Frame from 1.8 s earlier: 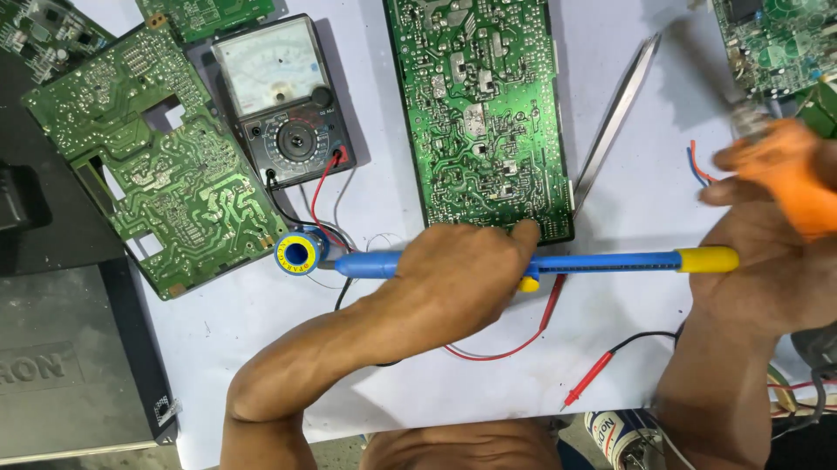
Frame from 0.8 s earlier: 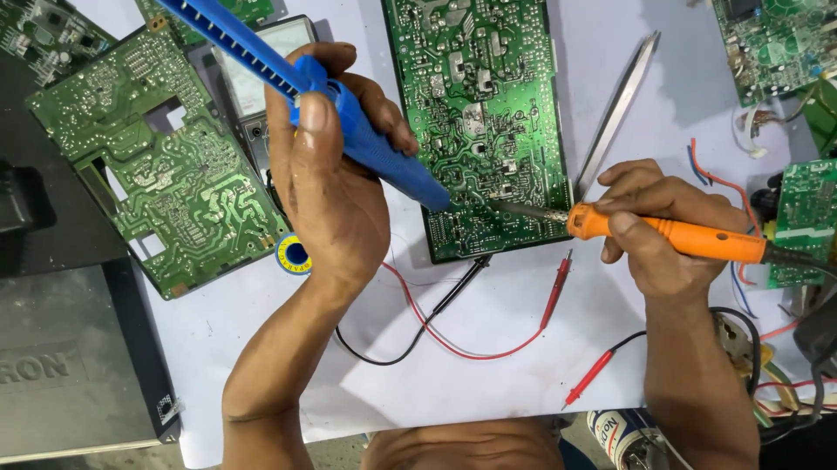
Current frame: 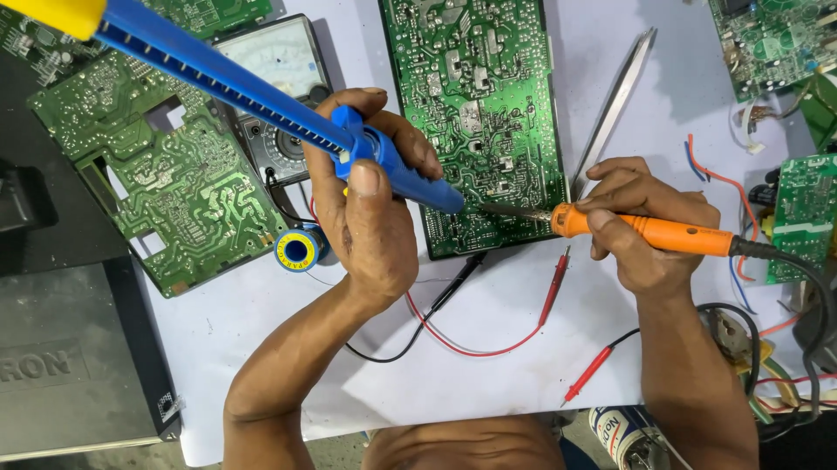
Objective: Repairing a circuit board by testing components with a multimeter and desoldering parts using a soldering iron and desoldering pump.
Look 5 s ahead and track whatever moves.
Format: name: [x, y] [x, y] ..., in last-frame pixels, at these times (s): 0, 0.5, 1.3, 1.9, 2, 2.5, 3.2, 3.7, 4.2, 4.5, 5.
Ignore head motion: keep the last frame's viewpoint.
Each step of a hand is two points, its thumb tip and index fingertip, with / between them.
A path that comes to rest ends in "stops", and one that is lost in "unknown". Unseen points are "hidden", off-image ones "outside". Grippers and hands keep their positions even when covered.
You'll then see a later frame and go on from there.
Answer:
blue and yellow desoldering pump: [358, 146] [360, 143] [360, 146] [361, 157] [364, 161] [375, 166] [539, 282] [496, 275] [538, 285] [465, 238] [305, 151]
orange soldering iron: [607, 225] [607, 225] [616, 224] [608, 231] [608, 232] [609, 229] [596, 225] [693, 186] [542, 242] [769, 162] [612, 223]
left hand: [362, 169]/[379, 105] [365, 163]/[379, 105] [365, 169]/[381, 105] [365, 183]/[382, 113] [367, 187]/[384, 114] [389, 198]/[395, 137] [509, 276]/[512, 273] [468, 293]/[472, 271] [510, 294]/[511, 286] [461, 266]/[472, 231] [267, 181]/[319, 89]
right hand: [596, 211]/[594, 214] [595, 209]/[592, 210] [602, 209]/[601, 210] [598, 218]/[594, 221] [597, 220]/[592, 221] [596, 215]/[592, 215] [683, 277]/[622, 198] [759, 240]/[722, 167] [578, 293]/[548, 228] [797, 218]/[771, 159] [601, 221]/[598, 202]

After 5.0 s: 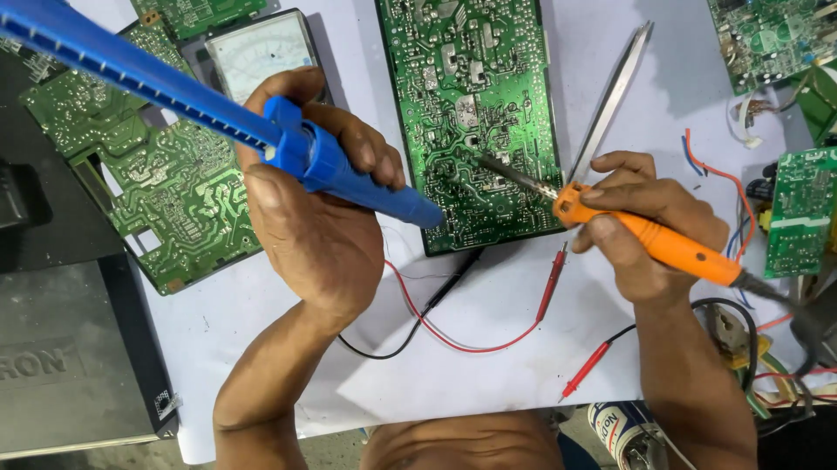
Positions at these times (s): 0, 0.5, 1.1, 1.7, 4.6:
blue and yellow desoldering pump: [298, 146] [338, 165] [340, 156] [342, 152] [357, 184]
left hand: [259, 176]/[312, 84] [330, 201]/[352, 118] [340, 186]/[356, 113] [343, 184]/[359, 112] [388, 213]/[372, 181]

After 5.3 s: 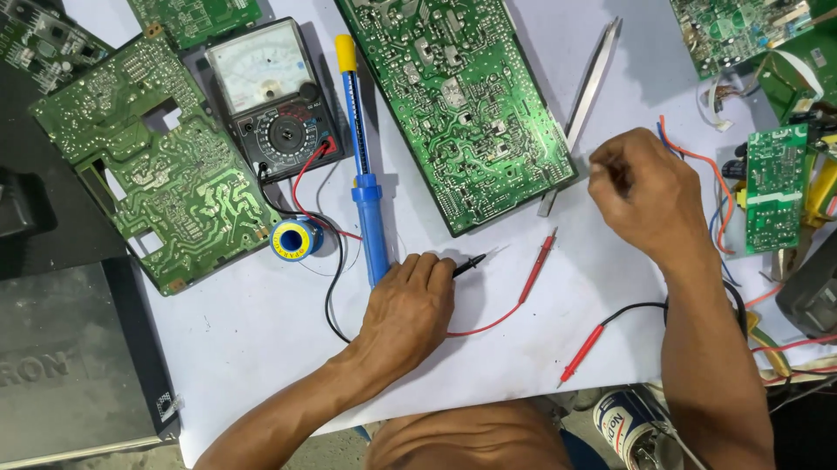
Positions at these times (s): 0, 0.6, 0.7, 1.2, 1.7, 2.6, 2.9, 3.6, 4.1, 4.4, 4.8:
long metal tweezers: [585, 104] [604, 131] [618, 147] [718, 136] [601, 205] [601, 206] [603, 208] [590, 203] [592, 202] [575, 215] [574, 211]
black multimeter probe: [467, 266] [421, 202] [408, 204] [445, 199] [453, 212] [458, 207] stops
left hand: [438, 279]/[444, 277] [408, 222]/[439, 204] [400, 215]/[425, 200] [449, 227]/[455, 210] [446, 236]/[460, 231] [451, 230]/[470, 212] stops
right hand: [603, 181]/[594, 166] [589, 171]/[575, 163] [607, 176]/[592, 166] [623, 136]/[628, 133] [500, 170]/[526, 162] [519, 172]/[522, 175] [516, 172]/[519, 172] [502, 175]/[503, 166] [499, 183]/[499, 172] [493, 186]/[492, 174] [494, 187]/[491, 173]

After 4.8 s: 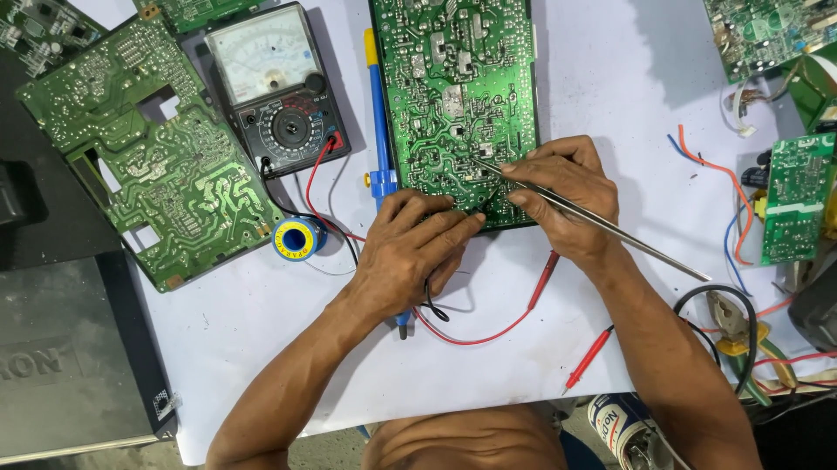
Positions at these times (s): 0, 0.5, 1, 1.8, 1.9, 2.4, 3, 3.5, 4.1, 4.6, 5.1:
long metal tweezers: [595, 221] [609, 218] [618, 219] [619, 218] [613, 223] [630, 209] [640, 213] [642, 215] [642, 215] [616, 209] [616, 169]
right hand: [510, 190]/[507, 175] [516, 188]/[511, 179] [525, 181]/[522, 176] [534, 170]/[535, 168] [527, 174]/[530, 169] [543, 164]/[542, 162] [548, 164]/[548, 171] [554, 164]/[554, 169] [551, 162]/[552, 168] [529, 166]/[539, 150] [506, 126]/[510, 119]

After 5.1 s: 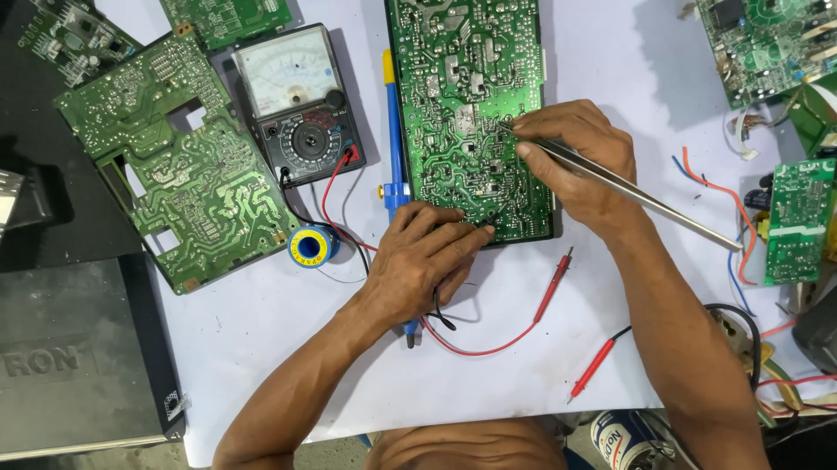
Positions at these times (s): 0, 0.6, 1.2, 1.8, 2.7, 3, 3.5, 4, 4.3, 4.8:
long metal tweezers: [621, 187] [611, 200] [605, 200] [609, 197] [607, 202] [606, 203] [601, 206] [594, 206] [600, 204] [577, 215]
right hand: [516, 143]/[520, 136] [508, 160]/[509, 152] [505, 163]/[505, 152] [508, 169]/[505, 159] [503, 172]/[499, 163] [504, 172]/[499, 163] [506, 167]/[502, 158] [504, 168]/[503, 155] [505, 165]/[505, 153] [496, 164]/[496, 156]

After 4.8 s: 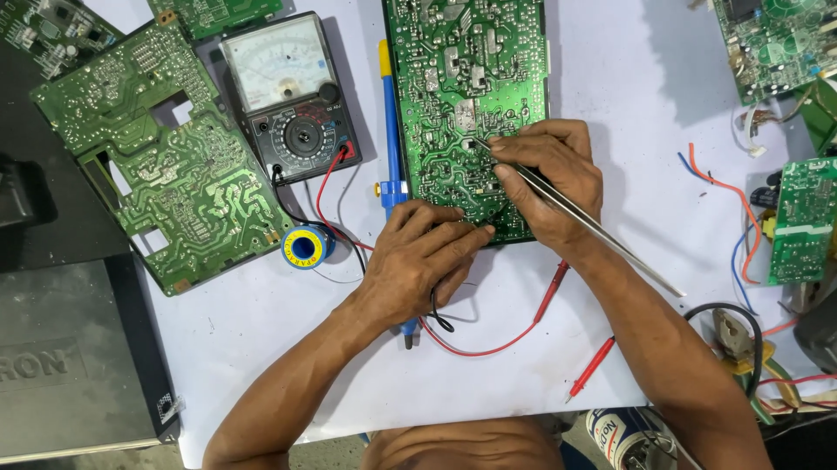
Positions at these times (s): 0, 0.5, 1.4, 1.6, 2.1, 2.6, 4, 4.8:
long metal tweezers: [581, 217] [598, 216] [606, 214] stops

